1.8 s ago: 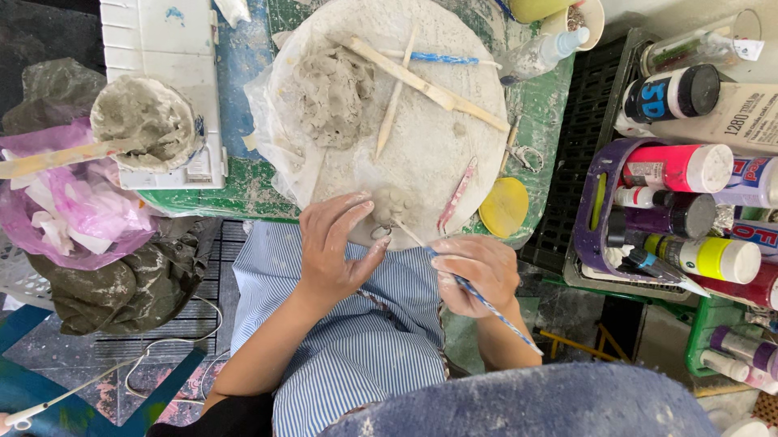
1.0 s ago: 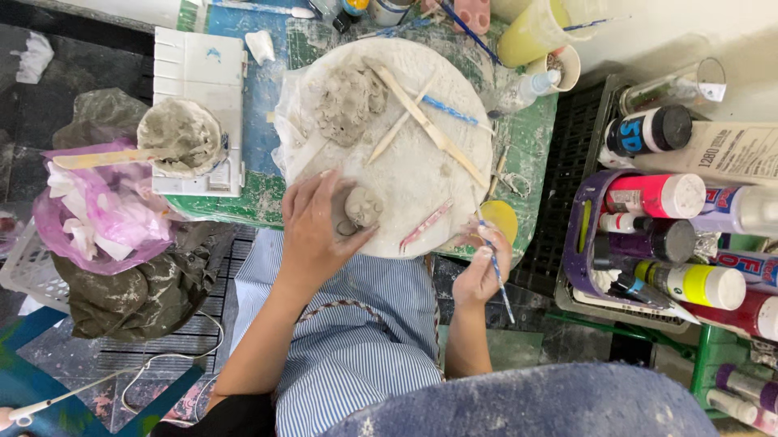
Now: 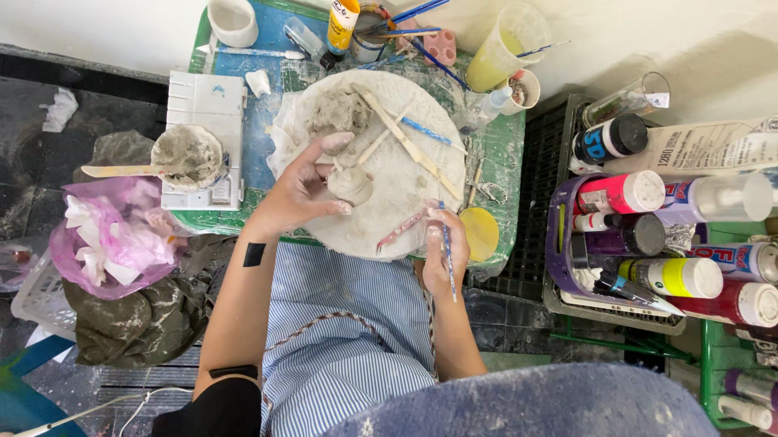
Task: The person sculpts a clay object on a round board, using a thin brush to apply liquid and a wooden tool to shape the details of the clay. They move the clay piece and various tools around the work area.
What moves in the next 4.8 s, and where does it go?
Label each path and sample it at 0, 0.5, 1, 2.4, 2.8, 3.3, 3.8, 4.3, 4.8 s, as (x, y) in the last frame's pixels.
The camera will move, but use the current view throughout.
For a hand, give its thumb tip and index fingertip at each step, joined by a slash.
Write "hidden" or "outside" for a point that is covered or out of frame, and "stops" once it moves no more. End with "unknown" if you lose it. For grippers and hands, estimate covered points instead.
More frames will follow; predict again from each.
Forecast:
thin blue paintbrush: (447, 243) (429, 237) (411, 226) (431, 223) (464, 225) (449, 230) (440, 233) (433, 240) (427, 245)
small clay figure with metal ring: (349, 185) (353, 202) (353, 218) (358, 218) stops
left hand: (351, 213)/(352, 138) (355, 233)/(347, 158) (358, 248)/(356, 165) (370, 236)/(342, 169) (368, 235)/(366, 173) (364, 214)/(369, 196) (362, 210)/(366, 193) (357, 217)/(354, 198) (369, 228)/(351, 192)
right hand: (435, 229)/(434, 215) (414, 233)/(417, 215) (383, 228)/(396, 203) (420, 214)/(416, 202) (452, 216)/(437, 207) (430, 223)/(435, 219) (421, 229)/(426, 221) (409, 226)/(417, 217) (404, 230)/(411, 224)

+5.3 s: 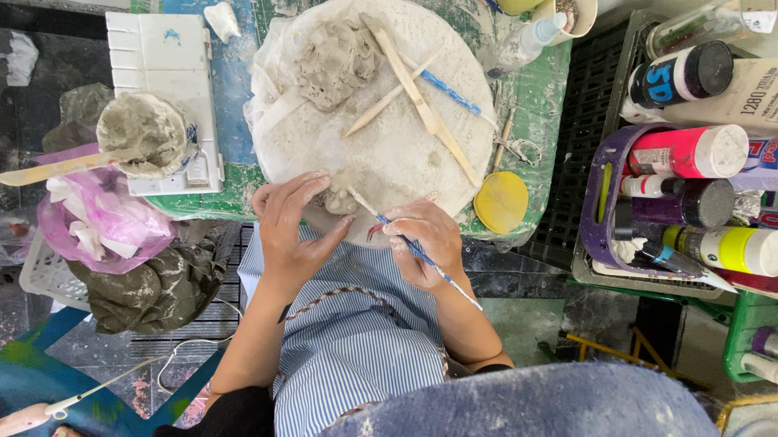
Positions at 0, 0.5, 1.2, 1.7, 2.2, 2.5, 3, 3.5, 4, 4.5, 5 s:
thin blue paintbrush: (415, 248) (429, 192) (141, 93) (135, 125) (127, 101) (131, 102) (275, 112) (432, 225) (412, 249) (407, 259) (395, 278)
flat wooden stirring stick: (63, 166) (63, 166) (86, 161) (88, 164) (65, 148) (50, 157) (53, 163) stops
left hand: (349, 221)/(323, 183) (341, 229)/(310, 188) (68, 165)/(58, 157) (74, 172)/(62, 160) (61, 153)/(52, 152) (58, 160)/(49, 152) (87, 182)/outside (339, 228)/(294, 184) (341, 224)/(301, 185) (342, 223)/(304, 187) (348, 226)/(309, 190)
right hand: (393, 233)/(393, 225) (420, 188)/(400, 176) (137, 112)/(134, 99) (127, 138)/(127, 128) (123, 124)/(128, 114) (122, 127)/(121, 116) (293, 102)/(290, 98) (431, 223)/(430, 215) (405, 243)/(407, 236) (400, 254)/(399, 245) (388, 275)/(390, 269)

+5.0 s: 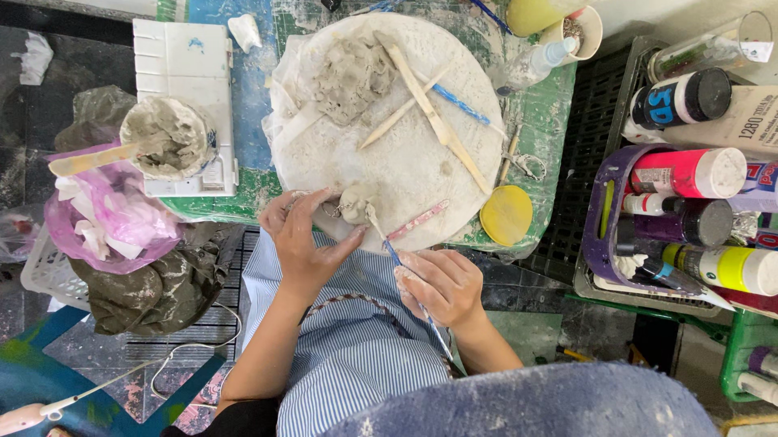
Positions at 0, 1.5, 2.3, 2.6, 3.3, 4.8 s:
thin blue paintbrush: (408, 282) (470, 220) (394, 217) (386, 239) (389, 236) (395, 255)
small clay figure with metal ring: (357, 203) (357, 203) (357, 203) (320, 172) (322, 177) (325, 182)
left hand: (362, 230)/(328, 193) (344, 221)/(314, 177) (315, 199)/(287, 157) (318, 201)/(291, 162) (322, 202)/(291, 166) (332, 208)/(319, 179)
right hand: (401, 278)/(404, 272) (470, 219)/(471, 212) (385, 211)/(380, 201) (381, 238)/(371, 223) (383, 238)/(375, 220) (390, 248)/(387, 242)

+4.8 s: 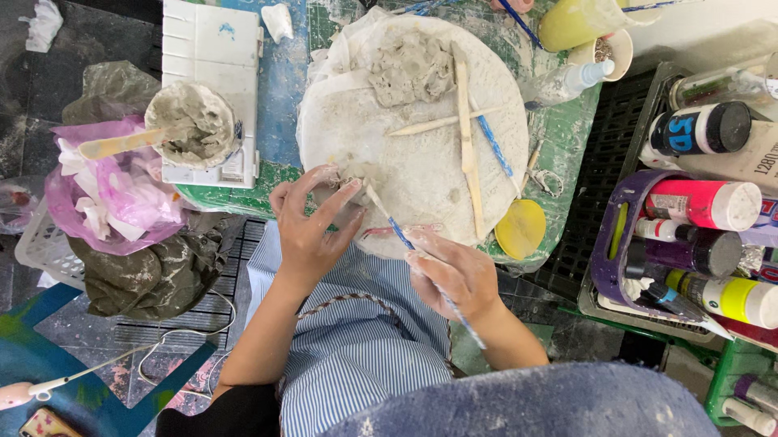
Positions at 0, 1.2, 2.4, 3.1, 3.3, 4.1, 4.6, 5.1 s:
thin blue paintbrush: (425, 267) (456, 219) (460, 206) (451, 220) (435, 220) (411, 196) (420, 185) (460, 174)
small clay figure with metal ring: (355, 187) (358, 187) (365, 190) (367, 192) stops
left hand: (360, 214)/(355, 185) (359, 215)/(350, 181) (363, 221)/(352, 182) (365, 223)/(354, 183) (365, 222)/(352, 182) (368, 224)/(348, 184) stops
right hand: (419, 259)/(420, 254) (446, 217)/(438, 203) (435, 207)/(434, 193) (424, 215)/(423, 204) (408, 217)/(408, 203) (388, 200)/(386, 184) (395, 187)/(391, 171) (427, 176)/(424, 163)

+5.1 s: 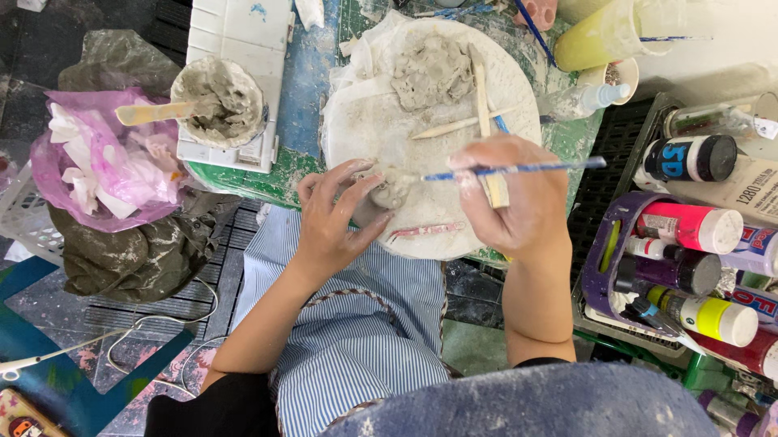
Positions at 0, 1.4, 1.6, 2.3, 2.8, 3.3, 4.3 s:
thin blue paintbrush: (498, 170) (569, 183) (521, 181) (493, 204) (505, 198) (588, 223) (564, 266)
small clay figure with metal ring: (389, 189) (388, 189) (387, 187) (388, 190) (389, 191) (411, 206) (411, 206)
left hand: (389, 220)/(376, 177) (401, 227)/(393, 178) (399, 225)/(395, 181) (394, 227)/(388, 186) (396, 228)/(389, 187) (403, 239)/(384, 185) (431, 270)/(435, 245)
right hand: (463, 170)/(465, 156) (606, 194)/(544, 157) (525, 173)/(522, 173) (469, 195)/(475, 186) (481, 190)/(487, 180) (576, 221)/(580, 206) (550, 251)/(555, 249)

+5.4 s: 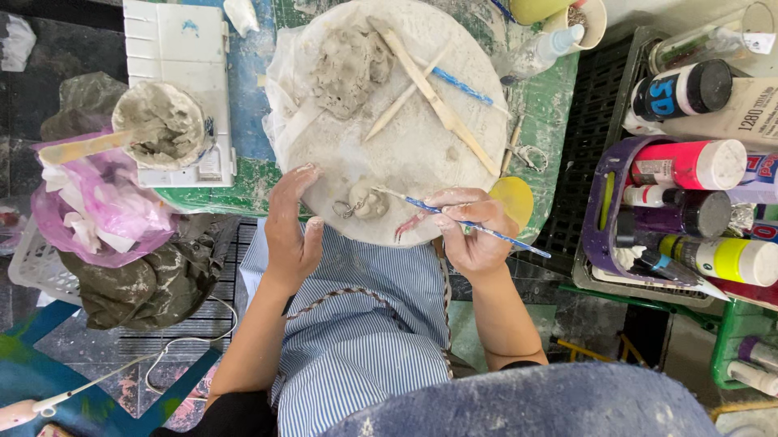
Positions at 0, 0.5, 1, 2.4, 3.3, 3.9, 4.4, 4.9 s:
thin blue paintbrush: (459, 220) (443, 259) (472, 257) (485, 215) (506, 248) (580, 239) (529, 158) (483, 111)
left hand: (321, 213)/(312, 174) (319, 212)/(310, 174) (319, 213)/(308, 173) (315, 214)/(306, 178) (328, 223)/(315, 189) (346, 229)/(327, 187) (370, 197)/(325, 133) (380, 49)/outside
right hand: (440, 212)/(455, 210) (420, 255)/(432, 250) (453, 250)/(458, 251) (476, 212)/(488, 206) (492, 239)/(502, 233) (591, 235)/(590, 236) (515, 151)/(531, 151) (464, 101)/(483, 99)

